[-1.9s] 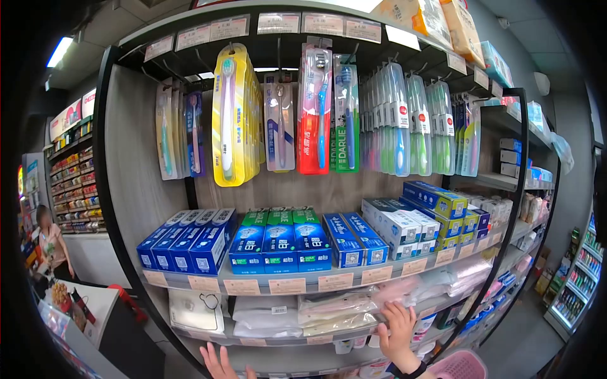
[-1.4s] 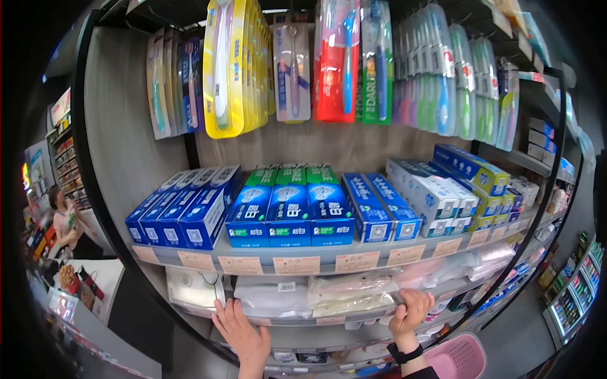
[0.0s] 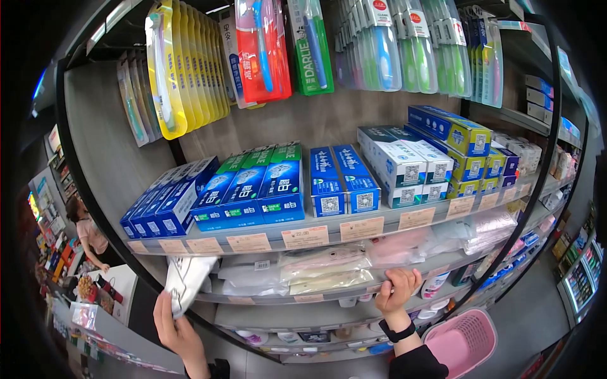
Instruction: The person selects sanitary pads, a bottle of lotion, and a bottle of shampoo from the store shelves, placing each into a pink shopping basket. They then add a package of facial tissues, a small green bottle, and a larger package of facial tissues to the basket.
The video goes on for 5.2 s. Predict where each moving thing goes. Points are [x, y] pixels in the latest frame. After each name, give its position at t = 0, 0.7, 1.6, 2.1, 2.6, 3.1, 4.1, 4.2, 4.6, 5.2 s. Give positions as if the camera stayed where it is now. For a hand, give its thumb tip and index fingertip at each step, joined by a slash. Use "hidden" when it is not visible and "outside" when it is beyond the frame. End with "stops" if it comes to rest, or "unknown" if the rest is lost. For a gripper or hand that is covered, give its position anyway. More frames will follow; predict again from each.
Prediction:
white packet with cat drawing: [188, 278] [350, 375] [457, 330] stops
white bottle with blue cap and pink label: [434, 284] [434, 284] [434, 284] [440, 284] [462, 327] [433, 358] [438, 349] [437, 347] hidden hidden
left hand: [176, 314]/[165, 296] outside/[340, 376] [320, 373]/[324, 365] [306, 373]/[310, 364] [304, 350]/[304, 326] [307, 349]/[303, 322] unknown
right hand: [386, 281]/[387, 273] [375, 364]/[372, 347] [436, 314]/[455, 301] [425, 292]/[445, 281] [453, 331]/[458, 332] [430, 355]/[433, 359] [432, 357]/[429, 359] [431, 353]/[429, 354] [427, 303]/[434, 295] [414, 287]/[434, 273]

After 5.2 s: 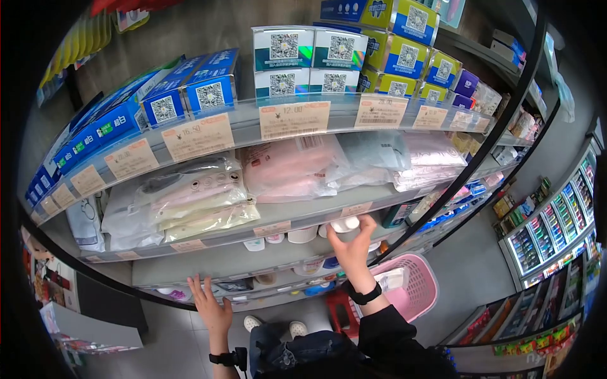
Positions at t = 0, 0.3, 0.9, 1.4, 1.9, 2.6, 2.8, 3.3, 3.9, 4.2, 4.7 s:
white bottle with round white cap: [340, 226] [359, 238] [380, 287] [375, 306] hidden hidden hidden hidden [371, 296] stops
large white pump bottle with blue label: [357, 255] [357, 255] [357, 255] [357, 255] [357, 255] [360, 253] [370, 255] [379, 272] [390, 306] [389, 297] [387, 297]
right hand: [330, 228]/[355, 212] [365, 243]/[390, 231] [377, 294]/[389, 287] [369, 301]/[379, 299] [371, 267]/[376, 263] [368, 243]/[375, 248] [373, 252]/[373, 254] [394, 286]/[389, 280] [402, 307]/[398, 311] [398, 295]/[391, 294] [376, 304]/[378, 301]

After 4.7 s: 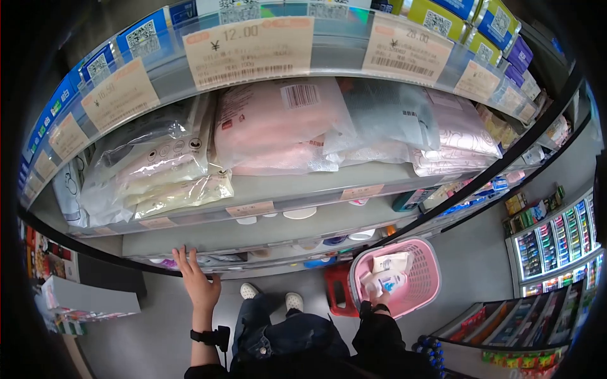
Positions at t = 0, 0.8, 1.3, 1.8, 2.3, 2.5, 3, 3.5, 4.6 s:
dark blue pump bottle: [335, 240] [335, 240] [345, 238] [348, 247] [333, 240] stops
pale bottle with oval white cap: [300, 213] [300, 213] [300, 213] [300, 213] [300, 213] [300, 213] [297, 210] [311, 226] [380, 293]
right hand: [375, 287]/[378, 285] [335, 235]/[359, 218] [341, 240]/[356, 229] [348, 253]/[361, 242] [344, 229]/[349, 219] [355, 237]/[361, 233] [285, 205]/[322, 174] [306, 242]/[319, 220] [368, 294]/[381, 291]

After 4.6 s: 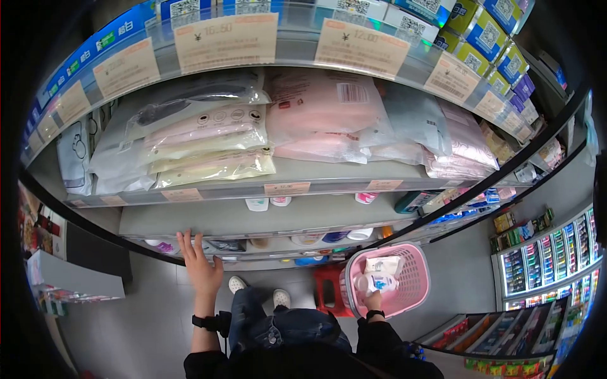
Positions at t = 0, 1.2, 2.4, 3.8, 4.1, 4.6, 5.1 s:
small white and pink bottle: [281, 201] [281, 201] [281, 201] [365, 283] hidden hidden hidden
white bottle with gold cap: [257, 204] [257, 204] [257, 204] [257, 204] [257, 204] [253, 202] [272, 204]
right hand: [360, 293]/[373, 291] [349, 204]/[359, 183] [284, 196]/[294, 180] [360, 285]/[368, 279] [356, 244]/[357, 241] [242, 201]/[266, 173] [254, 203]/[283, 186]

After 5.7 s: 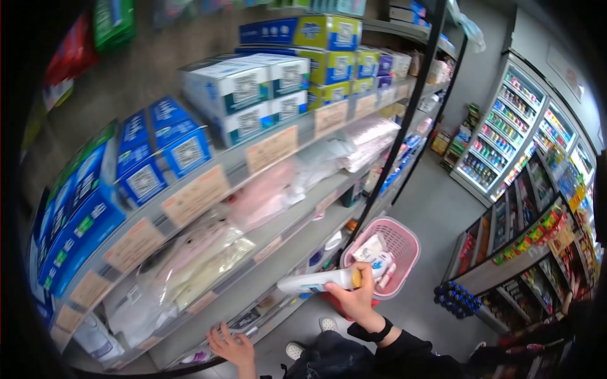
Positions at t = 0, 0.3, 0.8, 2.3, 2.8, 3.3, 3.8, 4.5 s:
white bottle with gold cap: [319, 281] [371, 265] [377, 260] hidden hidden hidden hidden hidden
left hand: [235, 336]/[221, 324] [235, 332]/[220, 323] [238, 327]/[219, 322] [236, 345]/[221, 326] [217, 331]/[197, 314] [183, 281]/[176, 273] [169, 279]/[163, 272] [197, 319]/[187, 306]
right hand: [327, 284]/[349, 268] [372, 264]/[387, 259] [383, 253]/[390, 244] [362, 296]/[362, 287] [365, 349]/[364, 349] [365, 353]/[364, 353] [364, 352]/[365, 352] [365, 342]/[363, 343]

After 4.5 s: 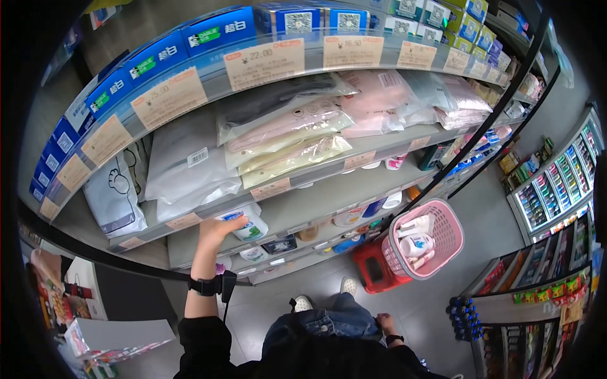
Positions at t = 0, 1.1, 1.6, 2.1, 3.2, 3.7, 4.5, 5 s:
white hand soap bottle with green-blue label: [246, 223] [249, 204] [246, 204] [242, 205] hidden hidden hidden hidden
white shampoo bottle with blue cap: hidden hidden hidden hidden [415, 257] [437, 234] [418, 255] [423, 252]
left hand: [244, 218]/[237, 204] [229, 193]/[222, 180] [225, 195]/[216, 183] [228, 201]/[218, 188] [395, 265]/[397, 250] [331, 211]/[327, 199] [310, 213]/[300, 196] [319, 212]/[310, 193]
right hand: [378, 315]/[376, 315] [374, 318]/[373, 319] [376, 317]/[376, 320] [381, 304]/[380, 304] [415, 267]/[417, 246] [432, 241]/[440, 232] [419, 256]/[427, 241] [408, 262]/[406, 265]

